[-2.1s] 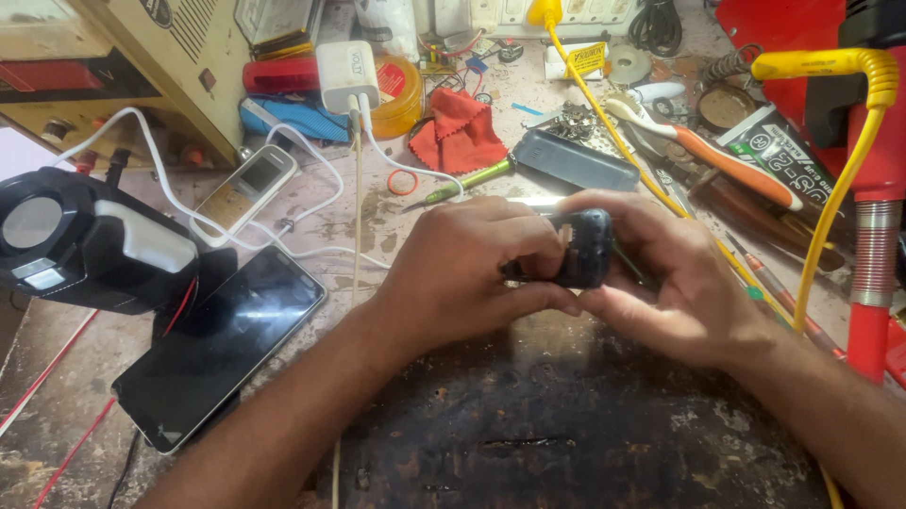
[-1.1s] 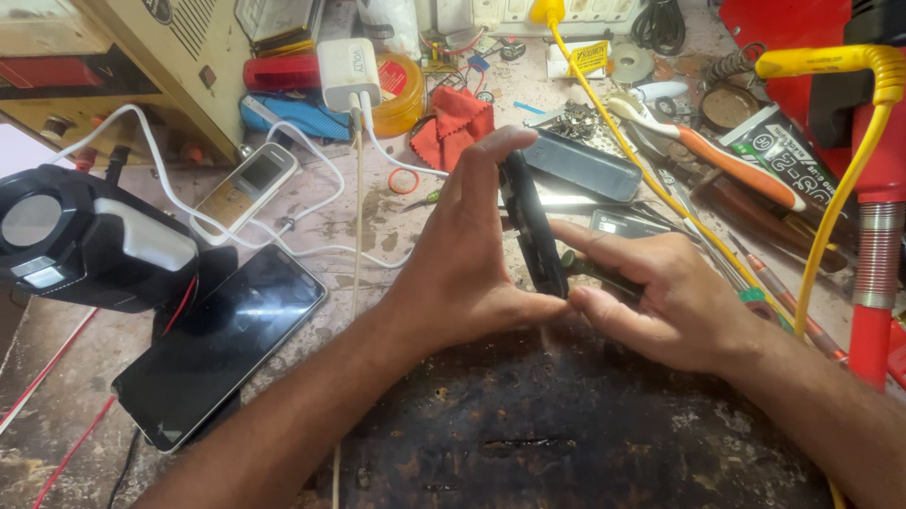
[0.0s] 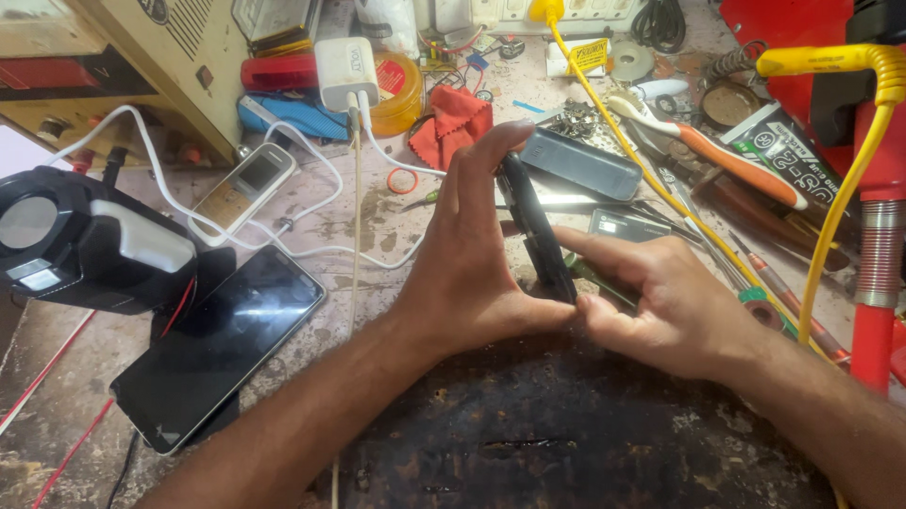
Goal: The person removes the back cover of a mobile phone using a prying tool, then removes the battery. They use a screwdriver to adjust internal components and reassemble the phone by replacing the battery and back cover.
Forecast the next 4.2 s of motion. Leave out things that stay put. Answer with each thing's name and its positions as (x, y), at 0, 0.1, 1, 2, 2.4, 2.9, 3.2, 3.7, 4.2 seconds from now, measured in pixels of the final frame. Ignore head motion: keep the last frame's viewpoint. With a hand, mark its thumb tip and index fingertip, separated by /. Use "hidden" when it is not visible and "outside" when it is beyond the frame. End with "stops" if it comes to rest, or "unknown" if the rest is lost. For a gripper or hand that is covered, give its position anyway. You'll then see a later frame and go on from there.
light green screwdriver: (606, 280) (607, 282) (605, 277) (603, 267) (602, 269) (575, 262) (579, 263) (579, 256) (588, 263)
left hand: (572, 306)/(513, 132) (574, 305)/(515, 132) (582, 312)/(533, 140) (578, 300)/(524, 136) (559, 276)/(532, 139) (553, 267)/(522, 144) (549, 268)/(525, 150) (539, 227)/(525, 158) (532, 218)/(524, 158)
right hand: (586, 305)/(541, 224) (586, 308)/(541, 220) (587, 309)/(548, 216) (590, 311)/(549, 209) (577, 310)/(548, 205) (575, 317)/(554, 214) (567, 317)/(564, 202) (568, 314)/(558, 199) (571, 310)/(556, 207)

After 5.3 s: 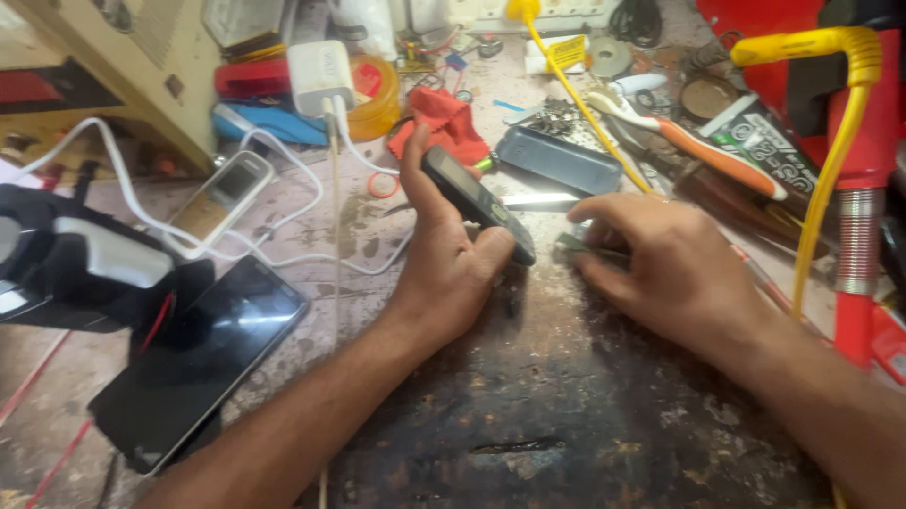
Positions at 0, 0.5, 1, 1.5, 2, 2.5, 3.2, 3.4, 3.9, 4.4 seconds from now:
black keypad mobile phone: (477, 202) (483, 205) (480, 204) (481, 209) (483, 207) (485, 205) (491, 203) stops
light green screwdriver: (587, 249) (581, 312) (581, 312) hidden hidden hidden hidden hidden hidden hidden
left hand: (498, 238)/(418, 128) (502, 238)/(425, 130) (500, 240)/(426, 134) (500, 246)/(429, 138) (501, 243)/(429, 134) (503, 237)/(440, 133) (513, 233)/(439, 135) (515, 230)/(435, 132) (518, 233)/(438, 137) (518, 230)/(441, 130)
right hand: (584, 259)/(579, 216) (627, 209)/(618, 191) (628, 428)/(619, 375) (597, 501)/(582, 476) outside/(607, 470) (578, 450)/(596, 409) (579, 459)/(597, 413) (588, 460)/(603, 411) (593, 460)/(607, 412) (592, 469)/(607, 417)

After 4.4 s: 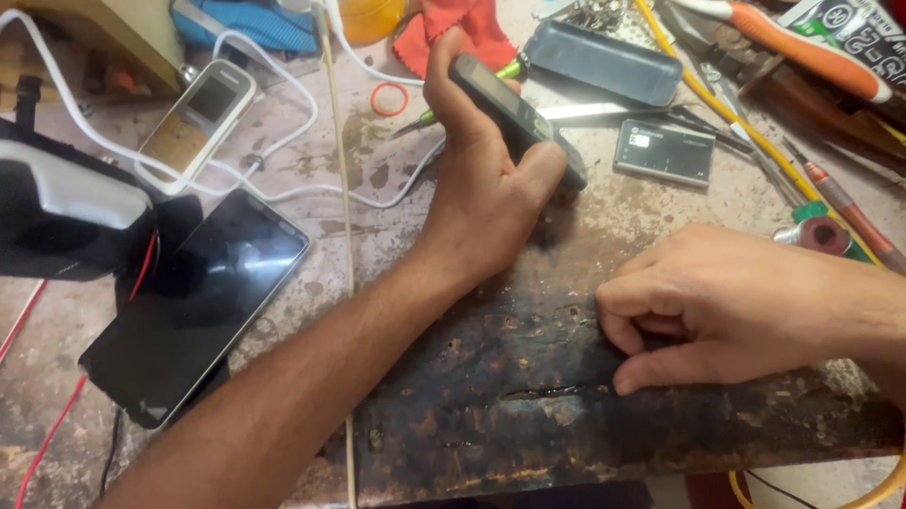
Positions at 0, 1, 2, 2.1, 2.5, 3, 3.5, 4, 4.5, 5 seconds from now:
black keypad mobile phone: (518, 120) (516, 126) (524, 126) (524, 127) (520, 123) (524, 121) (520, 125) (515, 127) (503, 135) (507, 122)
left hand: (542, 152)/(450, 37) (543, 158)/(446, 38) (549, 156)/(465, 46) (547, 157)/(469, 49) (547, 153)/(465, 41) (542, 150)/(467, 46) (539, 143)/(463, 42) (535, 143)/(462, 43) (526, 152)/(441, 59) (526, 143)/(445, 46)
right hand: (628, 394)/(642, 343) (621, 379)/(638, 333) (614, 387)/(641, 336) (615, 386)/(641, 335) (613, 384)/(637, 333) (608, 250)/(644, 239) (619, 257)/(653, 251) (568, 415)/(579, 392) (502, 364)/(508, 345) (519, 391)/(517, 363)

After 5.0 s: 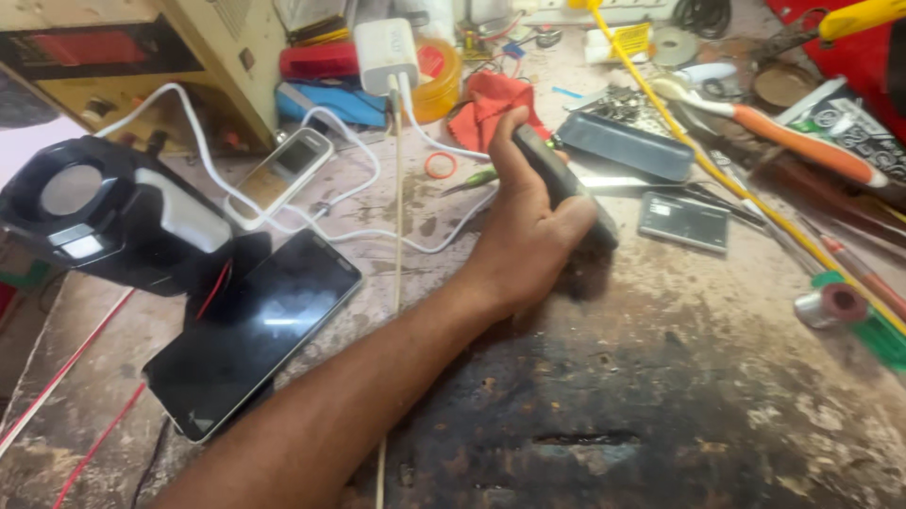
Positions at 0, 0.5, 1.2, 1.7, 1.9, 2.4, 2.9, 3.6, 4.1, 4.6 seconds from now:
black keypad mobile phone: (565, 184) (573, 187) (579, 191) (572, 186) (576, 188) (517, 140) (547, 174) (547, 176) (513, 150) (543, 164)
light green screwdriver: hidden hidden (875, 163) (648, 139) (675, 124) (686, 155) (616, 200) (617, 199) (617, 198) (760, 103)
dark blue phone back cover: (624, 147) (624, 147) (624, 147) (648, 117) (661, 84) (659, 118) stops
flat black phone battery: (684, 222) (684, 222) (684, 222) (684, 222) (684, 222) (714, 174) (736, 165) (794, 140) stops
silver metal tweezers: (613, 182) (613, 182) (613, 182) (621, 151) (653, 125) hidden hidden (722, 99) stops
left hand: (581, 204)/(517, 117) (580, 211)/(531, 120) (589, 210)/(538, 114) (582, 211)/(526, 114) (584, 214)/(538, 113) (528, 182)/(451, 82) (541, 196)/(505, 99) (550, 193)/(506, 103) (507, 188)/(455, 84) (540, 194)/(493, 93)
right hand: (549, 447)/(549, 418) (698, 497)/(672, 431) (840, 192)/(871, 185) (646, 171)/(678, 150) (650, 161)/(685, 120) (677, 208)/(700, 163) (646, 202)/(635, 173) (619, 242)/(605, 209) (652, 209)/(653, 196) (729, 123)/(724, 118)

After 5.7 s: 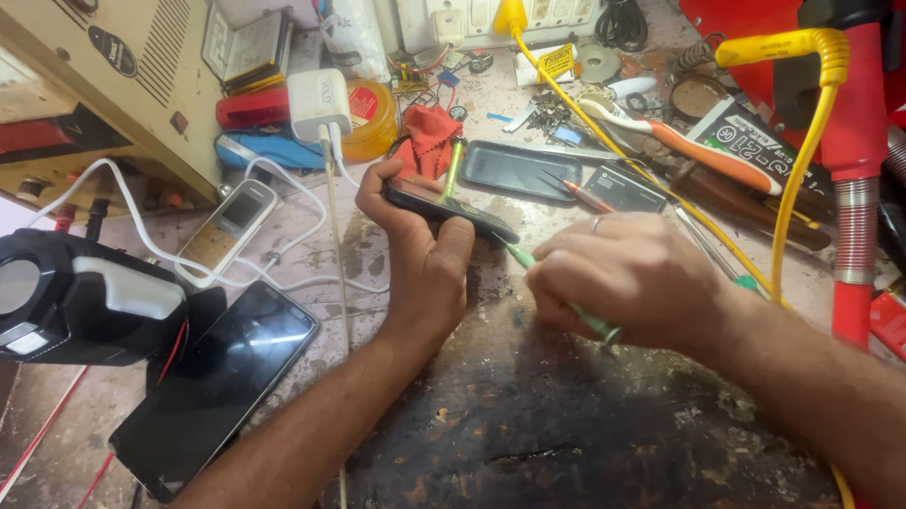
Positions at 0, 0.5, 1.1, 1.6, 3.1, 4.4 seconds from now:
black keypad mobile phone: (450, 211) (459, 210) (445, 202) (419, 212) (443, 201) (449, 204)
light green screwdriver: (562, 293) (603, 207) (592, 220) (565, 306) (596, 219) (580, 277)
left hand: (456, 226)/(399, 158) (472, 231)/(409, 146) (489, 249)/(405, 130) (453, 225)/(373, 152) (492, 233)/(389, 134) (477, 229)/(404, 142)
right hand: (534, 272)/(559, 285) (569, 218)/(573, 217) (557, 236)/(564, 235) (541, 297)/(553, 301) (563, 228)/(567, 233) (544, 263)/(564, 271)

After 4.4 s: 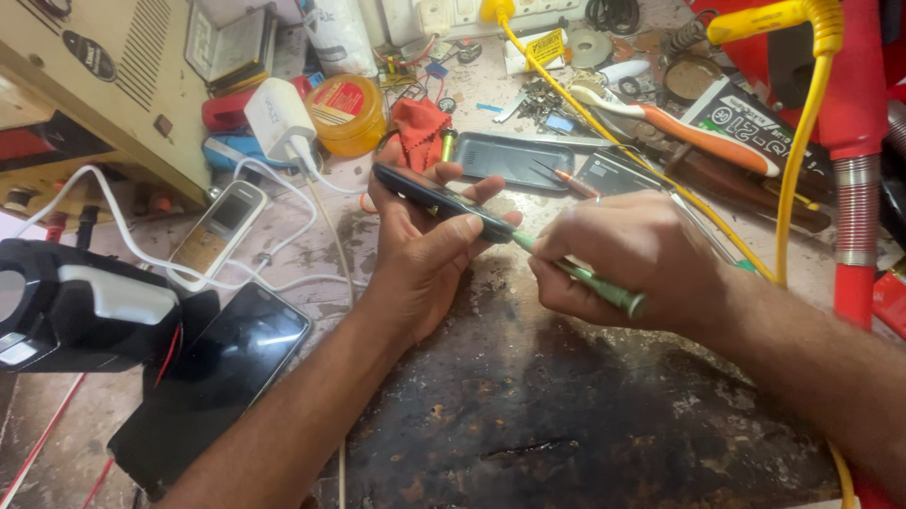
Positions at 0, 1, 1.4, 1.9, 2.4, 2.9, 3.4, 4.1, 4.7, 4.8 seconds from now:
black keypad mobile phone: (444, 202) (474, 212) (479, 209) (479, 202) (486, 180) (473, 183) (478, 194) (495, 196) (534, 227) (538, 228)
light green screwdriver: (578, 271) (560, 223) (555, 236) (562, 235) (608, 183) (592, 201) (580, 225) (570, 226) (594, 185) (603, 186)
left hand: (473, 226)/(398, 141) (488, 253)/(413, 125) (497, 251)/(432, 131) (513, 258)/(421, 132) (486, 222)/(411, 110) (470, 207)/(415, 113) (499, 215)/(417, 134) (523, 273)/(432, 124) (545, 306)/(502, 131) (548, 306)/(505, 134)
right hand: (540, 259)/(561, 266) (518, 289)/(507, 216) (528, 273)/(502, 220) (541, 254)/(519, 214) (573, 198)/(535, 186) (560, 226)/(533, 231) (545, 259)/(524, 220) (541, 250)/(538, 222) (554, 226)/(540, 137) (553, 221)/(541, 137)

